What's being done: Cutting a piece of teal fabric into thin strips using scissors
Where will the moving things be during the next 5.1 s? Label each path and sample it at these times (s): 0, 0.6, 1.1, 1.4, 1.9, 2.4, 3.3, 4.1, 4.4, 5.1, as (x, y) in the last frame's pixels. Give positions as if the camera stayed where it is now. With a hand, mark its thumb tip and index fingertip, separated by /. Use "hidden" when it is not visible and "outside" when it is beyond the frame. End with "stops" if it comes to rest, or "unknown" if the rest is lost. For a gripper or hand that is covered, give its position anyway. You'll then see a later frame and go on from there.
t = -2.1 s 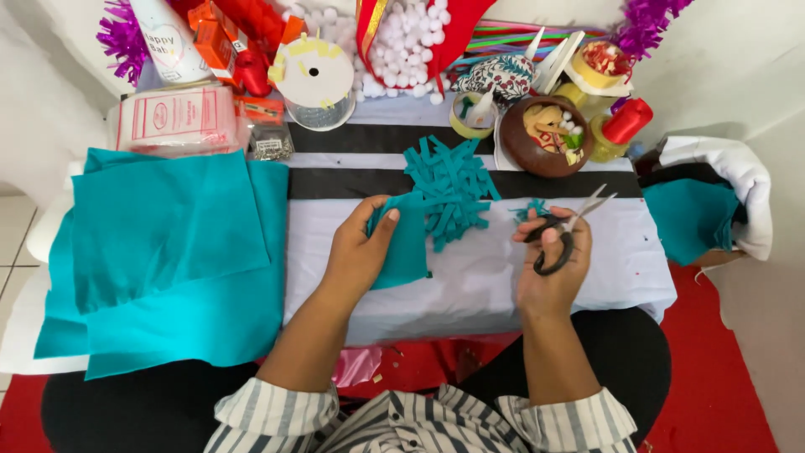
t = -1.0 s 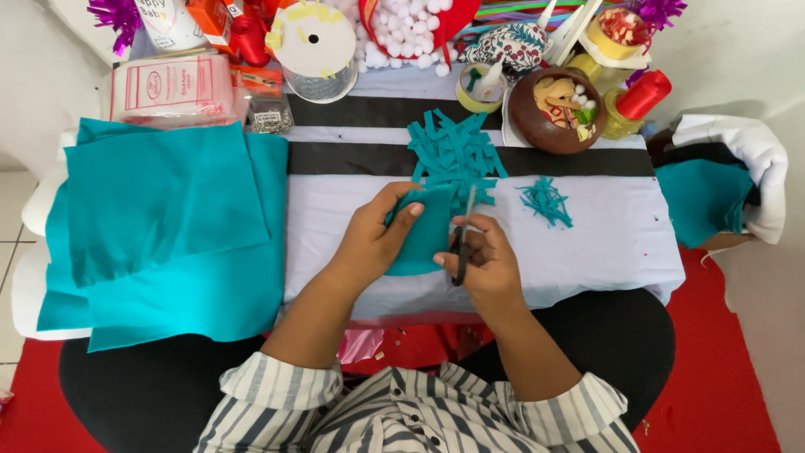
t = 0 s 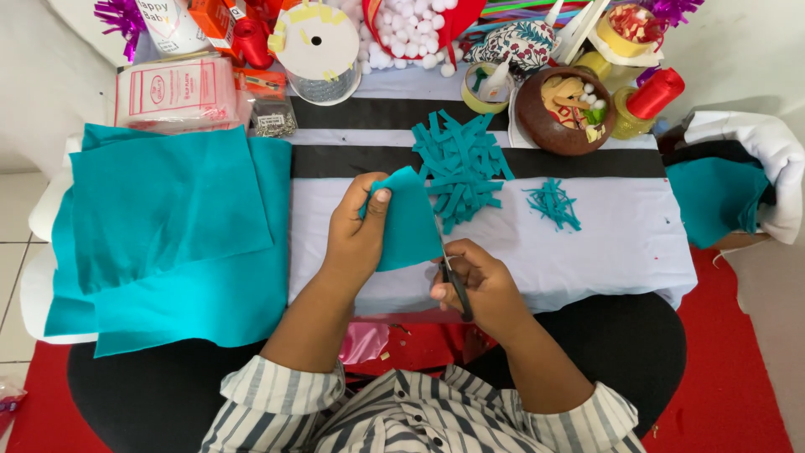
black-handled scissors: (449, 269) (505, 236) (521, 230) (531, 230) (511, 229) (525, 233) (528, 227) (456, 272) (459, 267) (481, 246)
small teal fabric square: (405, 220) (440, 271) (440, 260) (449, 224) (438, 250) (449, 269) (457, 224) (413, 179) (416, 180) (360, 161)
left hand: (379, 189)/(392, 187) (447, 241)/(454, 203) (406, 215)/(418, 175) (439, 243)/(389, 159) (430, 243)/(442, 213) (439, 262)/(463, 217) (435, 257)/(452, 210) (404, 228)/(392, 167) (399, 227)/(386, 161) (375, 197)/(337, 146)
right hand: (430, 292)/(436, 258) (470, 243)/(494, 223) (482, 235)/(506, 218) (493, 229)/(523, 216) (474, 237)/(503, 213) (486, 234)/(519, 217) (491, 233)/(522, 214) (440, 294)/(444, 264) (441, 288)/(445, 260) (449, 263)/(464, 230)

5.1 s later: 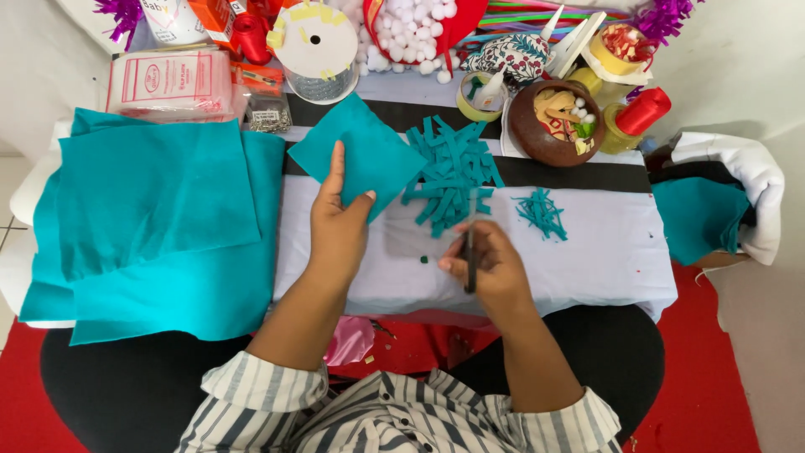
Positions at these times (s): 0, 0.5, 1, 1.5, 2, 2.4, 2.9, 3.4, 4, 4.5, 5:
black-handled scissors: (472, 245) (479, 171) (524, 207) (490, 247) (447, 228) (446, 227) (443, 223) (503, 205) (459, 209) (527, 186) (515, 190)
small teal fabric square: (356, 156) (373, 161) (414, 183) (446, 224) (438, 236) (439, 237) (440, 236) (446, 229) (446, 231) (450, 228) (412, 200)
thin teal fabric strip: hidden hidden (479, 222) (436, 274) hidden hidden hidden hidden hidden (469, 193) hidden
left hand: (369, 192)/(334, 140) (365, 207)/(363, 150) (400, 223)/(402, 190) (407, 241)/(442, 219) (422, 223)/(444, 217) (421, 228)/(444, 219) (418, 233)/(442, 220) (412, 225)/(442, 179) (414, 223)/(431, 178) (417, 226)/(430, 178) (386, 204)/(402, 171)
right hand: (439, 261)/(455, 229) (455, 183)/(471, 158) (480, 225)/(508, 193) (450, 266)/(465, 232) (427, 238)/(436, 216) (427, 234)/(437, 212) (426, 231)/(436, 211) (467, 212)/(490, 190) (433, 218)/(450, 189) (488, 186)/(520, 171) (479, 200)/(501, 175)

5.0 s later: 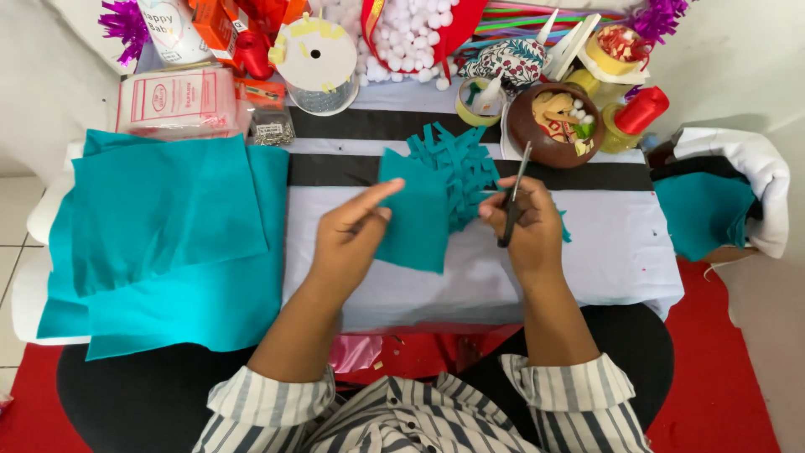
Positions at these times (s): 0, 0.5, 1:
black-handled scissors: (514, 198) (454, 252) (522, 216)
small teal fabric square: (413, 211) (387, 201) (454, 192)
left hand: (387, 216)/(402, 183) (353, 213)/(373, 188) (419, 243)/(420, 198)
right hand: (480, 208)/(500, 182) (441, 279)/(436, 249) (488, 222)/(510, 190)

